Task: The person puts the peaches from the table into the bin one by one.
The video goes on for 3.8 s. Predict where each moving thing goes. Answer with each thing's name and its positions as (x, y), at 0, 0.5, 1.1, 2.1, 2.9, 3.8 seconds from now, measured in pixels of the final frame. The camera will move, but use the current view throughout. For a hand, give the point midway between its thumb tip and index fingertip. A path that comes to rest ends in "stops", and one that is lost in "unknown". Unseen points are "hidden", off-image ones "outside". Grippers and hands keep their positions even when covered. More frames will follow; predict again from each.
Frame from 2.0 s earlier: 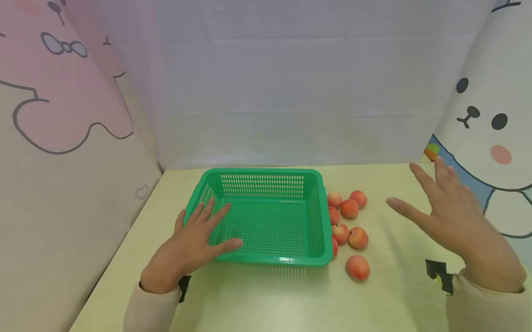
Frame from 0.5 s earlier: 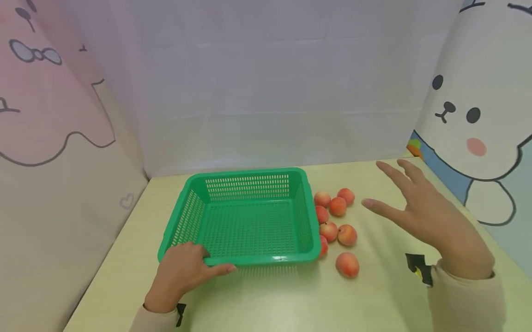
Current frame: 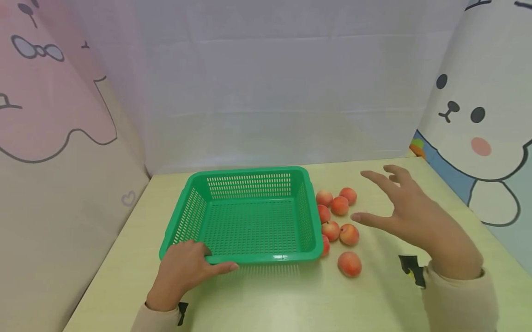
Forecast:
right hand: (358, 194) (354, 197) (346, 202) (345, 213) (347, 222) (344, 228)

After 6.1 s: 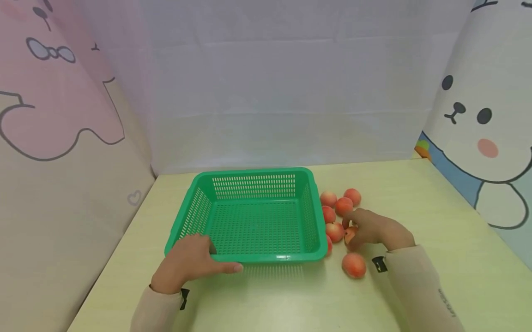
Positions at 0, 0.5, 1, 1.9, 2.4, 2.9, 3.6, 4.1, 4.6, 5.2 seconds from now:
red-yellow peach: (353, 235) (353, 234) (355, 225) (364, 203) (366, 199) (363, 203) (352, 209) (340, 212) (324, 214) (305, 216)

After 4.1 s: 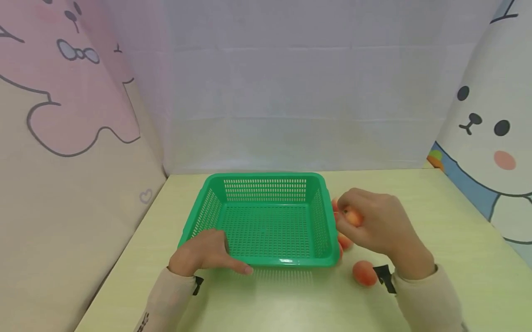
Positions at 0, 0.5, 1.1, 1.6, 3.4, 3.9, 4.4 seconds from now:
red-yellow peach: (353, 218) (338, 219) (319, 220) (305, 209) hidden (235, 184) (223, 182)

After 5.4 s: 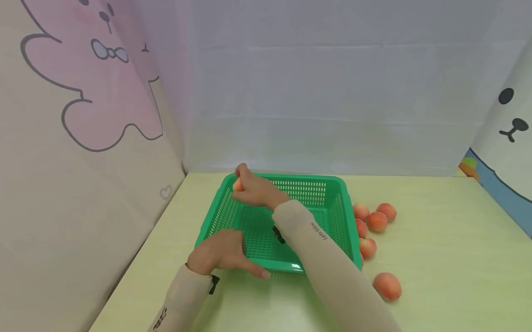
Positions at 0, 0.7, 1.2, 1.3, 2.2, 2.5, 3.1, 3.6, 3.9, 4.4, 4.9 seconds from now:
red-yellow peach: (239, 186) (244, 194) (244, 194) (243, 194) (244, 198) (244, 199) (244, 199) stops
right hand: (235, 185) (239, 196) (240, 198) (240, 198) (239, 200) (239, 199) (238, 200) (238, 200) stops

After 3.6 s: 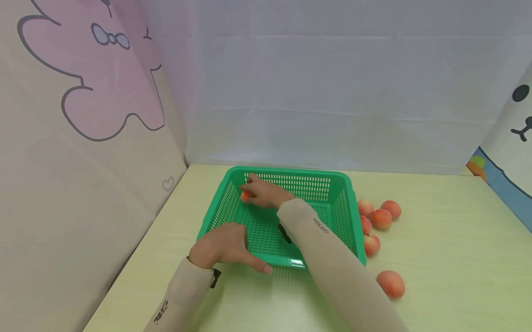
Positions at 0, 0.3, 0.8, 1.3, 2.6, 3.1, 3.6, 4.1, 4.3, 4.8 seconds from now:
right hand: (241, 195) (241, 195) (242, 197) (242, 198) (242, 199) (241, 199) (236, 183) (239, 170) (264, 175) (363, 195)

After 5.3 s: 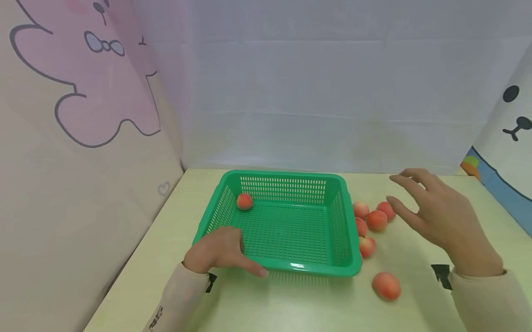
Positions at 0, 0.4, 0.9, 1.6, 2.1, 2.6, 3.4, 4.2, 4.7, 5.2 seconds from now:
pinkish-red peach: (386, 210) (386, 210) (386, 210) (386, 210) (388, 213) (395, 213) (401, 218) (402, 213) (401, 208) (405, 203)
right hand: (388, 190) (395, 192) (392, 194) (385, 209) (383, 217) (390, 215) (390, 219) (392, 218) (396, 208) (396, 200)

